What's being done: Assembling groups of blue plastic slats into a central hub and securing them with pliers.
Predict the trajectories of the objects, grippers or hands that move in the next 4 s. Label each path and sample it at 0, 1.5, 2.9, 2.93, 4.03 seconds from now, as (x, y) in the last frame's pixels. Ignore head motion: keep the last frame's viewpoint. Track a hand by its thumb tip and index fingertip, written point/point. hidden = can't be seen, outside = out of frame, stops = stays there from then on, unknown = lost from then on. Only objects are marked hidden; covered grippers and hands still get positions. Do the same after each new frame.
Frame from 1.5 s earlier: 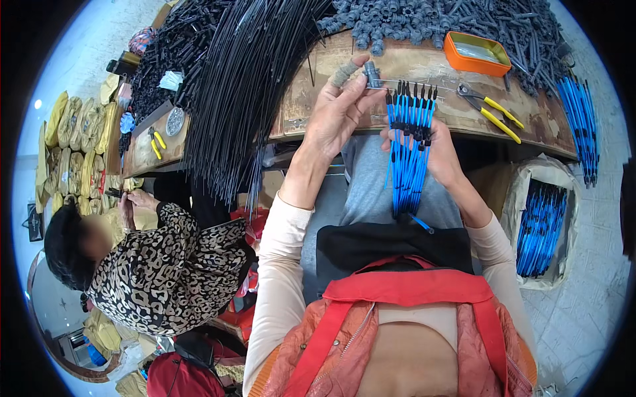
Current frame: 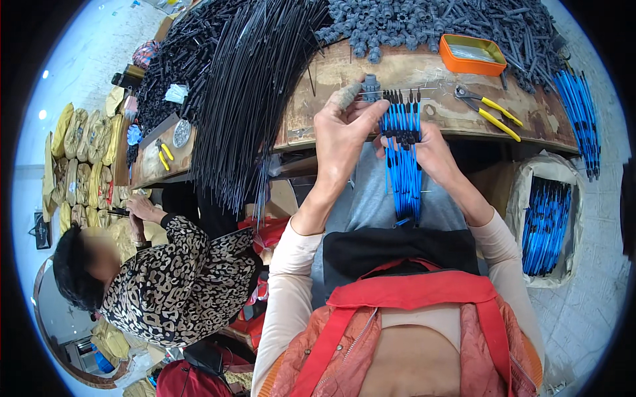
bundle of blue plastic slats: (403, 154) (403, 162) (406, 165) (405, 164) (405, 199)
gray tubular plastic hub: (371, 88) (372, 90) (383, 94) (383, 94) (387, 143)
left hand: (384, 106)/(360, 79) (374, 105)/(362, 83) (378, 110)/(389, 89) (378, 111)/(388, 89) (380, 156)/(391, 126)
right hand: (385, 142)/(380, 134) (410, 139)/(404, 123) (413, 137)/(400, 135) (412, 137)/(399, 135) (415, 188)/(395, 187)

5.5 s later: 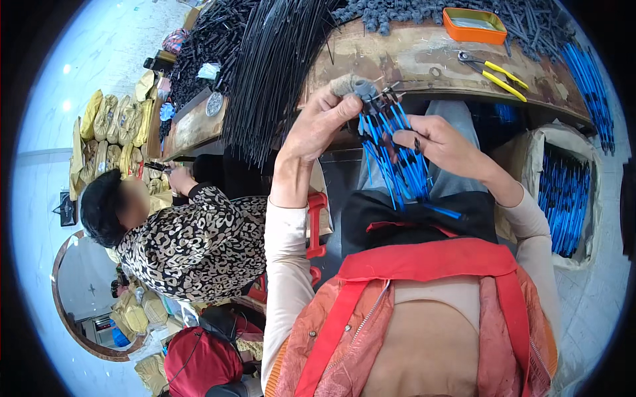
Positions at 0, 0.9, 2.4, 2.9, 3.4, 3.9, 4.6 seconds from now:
bundle of blue plastic slats: (395, 151) (399, 156) (393, 195) (383, 202) (389, 200) (397, 196) (402, 190)
gray tubular plastic hub: (366, 92) (374, 91) (367, 141) (343, 162) (355, 156) (368, 155) (390, 146)
yellow-handled pliers: (492, 72) (492, 72) (492, 72) (492, 72) (492, 72) (492, 72) (477, 112)
left hand: (361, 97)/(375, 90) (369, 97)/(390, 93) (385, 149)/(367, 138) (362, 167)/(350, 155) (383, 175)/(381, 155) (399, 166)/(395, 162) (415, 161)/(405, 154)
right hand: (395, 136)/(387, 138) (397, 140)/(398, 147) (391, 175)/(391, 175) (388, 187)/(382, 179) (391, 182)/(387, 174) (446, 184)/(448, 178) (472, 114)/(460, 115)

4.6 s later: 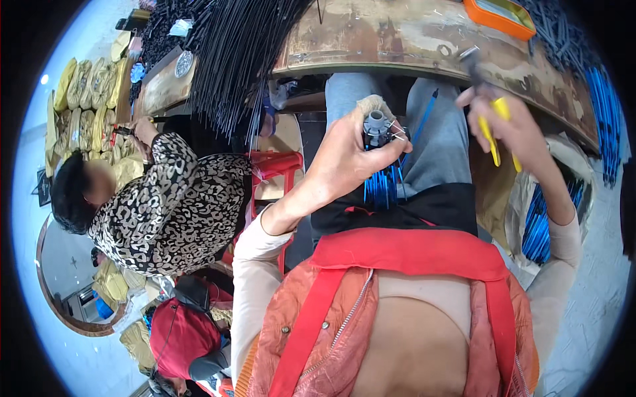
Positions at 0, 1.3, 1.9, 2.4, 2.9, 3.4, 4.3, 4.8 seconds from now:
bundle of blue plastic slats: (384, 179) (382, 186) (384, 180) (381, 193) (389, 187) (378, 183) (381, 200) (381, 197)
gray tubular plastic hub: (377, 124) (385, 129) (384, 122) (375, 145) (389, 135) (368, 127) (382, 149) (385, 146)
yellow-handled pliers: (489, 104) (456, 153) (450, 150) (447, 179) (461, 155) (445, 159) (447, 182) (453, 176)
left hand: (405, 147)/(394, 137) (406, 153)/(411, 131) (412, 149)/(422, 124) (399, 171)/(401, 154) (418, 156)/(419, 140) (406, 151)/(397, 129) (412, 199)/(420, 150) (420, 188)/(425, 148)
right hand: (482, 105)/(467, 102) (465, 189)/(459, 150) (458, 183)/(463, 147) (458, 166)/(452, 190) (468, 168)/(471, 159) (449, 173)/(440, 153) (452, 225)/(445, 178) (467, 203)/(464, 165)

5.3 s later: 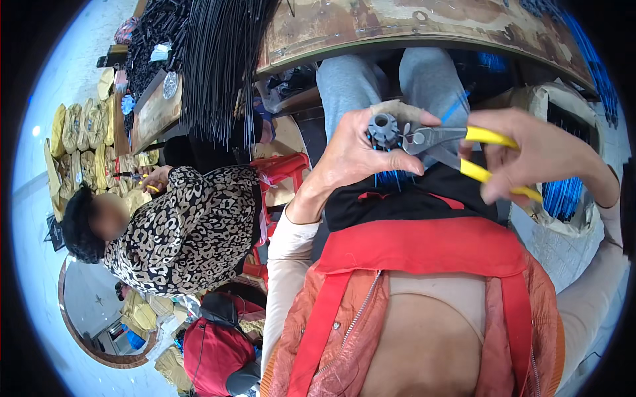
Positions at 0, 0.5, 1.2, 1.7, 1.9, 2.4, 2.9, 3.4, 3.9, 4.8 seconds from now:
bundle of blue plastic slats: (392, 177) (386, 174) (389, 175) (389, 170) (380, 161) (343, 122) (455, 132) (402, 178) (414, 190) (427, 152)
gray tubular plastic hub: (383, 128) (373, 122) (373, 125) (374, 118) (358, 105) hidden hidden hidden hidden hidden
yellow-handled pliers: (463, 149) (453, 140) (446, 144) (453, 133) (426, 113) (502, 26) stops
left hand: (423, 166)/(425, 125) (417, 156)/(418, 114) (421, 162)/(413, 131) (422, 151)/(405, 129) (400, 119)/(387, 112) (218, 74)/(236, 71) (341, 83)/(364, 83) (395, 178)/(397, 162) (399, 167)/(403, 171) (422, 165)/(418, 152)
right hand: (486, 175)/(478, 153) (477, 145)/(474, 135) (447, 158)/(450, 168) (449, 149)/(480, 164) (440, 157)/(445, 124) (468, 66)/(454, 17) (448, 172)/(449, 117) (406, 194)/(409, 154) (426, 193)/(427, 160) (436, 156)/(429, 146)

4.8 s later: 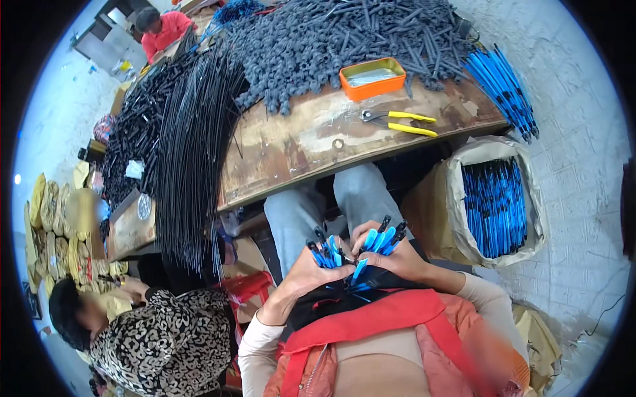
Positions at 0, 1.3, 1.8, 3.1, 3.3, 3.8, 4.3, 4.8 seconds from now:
bundle of blue plastic slats: (356, 260) (345, 264) (359, 280) (344, 276) (340, 280) (343, 293) stops
gray round notched hub: hidden hidden (343, 262) (341, 268) (336, 273) (342, 287) stops
left hand: (355, 271)/(350, 261) (338, 274)/(342, 254) (348, 287)/(345, 268) (341, 283)/(334, 268) (336, 286)/(329, 272) (299, 322)/(323, 279) (324, 288)/(330, 272) (336, 297)/(334, 283)
right hand: (361, 262)/(356, 255) (360, 130)/(356, 128) (342, 253)/(344, 254) (353, 244)/(331, 245) (396, 278)/(324, 246) (348, 299)/(341, 281) (353, 299)/(345, 283) (354, 295)/(347, 277)

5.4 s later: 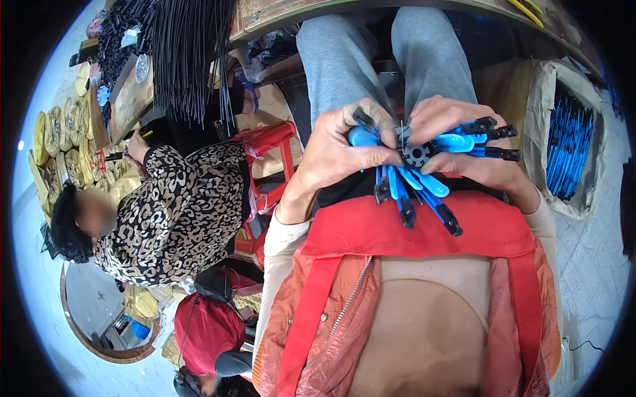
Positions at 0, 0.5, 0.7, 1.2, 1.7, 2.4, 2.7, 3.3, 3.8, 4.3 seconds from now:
bundle of blue plastic slats: (415, 167) (404, 115) (409, 84) (426, 93) (420, 108) (418, 125) (417, 127) (386, 142) (383, 120) (386, 130)
gray round notched hub: (416, 154) (408, 100) (410, 95) (417, 83) (413, 103) (409, 118) (407, 121) (382, 139) (371, 115) (373, 124)
yellow-handled pliers: (525, 11) (525, 11) (525, 11) (525, 11) (525, 11) (525, 11) (525, 11) (510, 11) (441, 103) (390, 128)
left hand: (394, 165)/(387, 147) (380, 90)/(384, 54) (384, 112)/(368, 82) (414, 100)/(398, 71) (419, 131)/(409, 98) (418, 139)/(404, 108) (412, 132)/(409, 111) (406, 145)/(401, 132) (409, 133)/(401, 99) (411, 144)/(407, 113)
right hand: (429, 172)/(419, 141) (417, 123)/(410, 85) (414, 72)/(418, 53) (419, 114)/(426, 57) (426, 114)/(419, 107) (416, 134)/(413, 131) (417, 133)/(412, 128) (511, 26)/(517, 6) (466, 133)/(450, 104) (444, 141)/(426, 115)

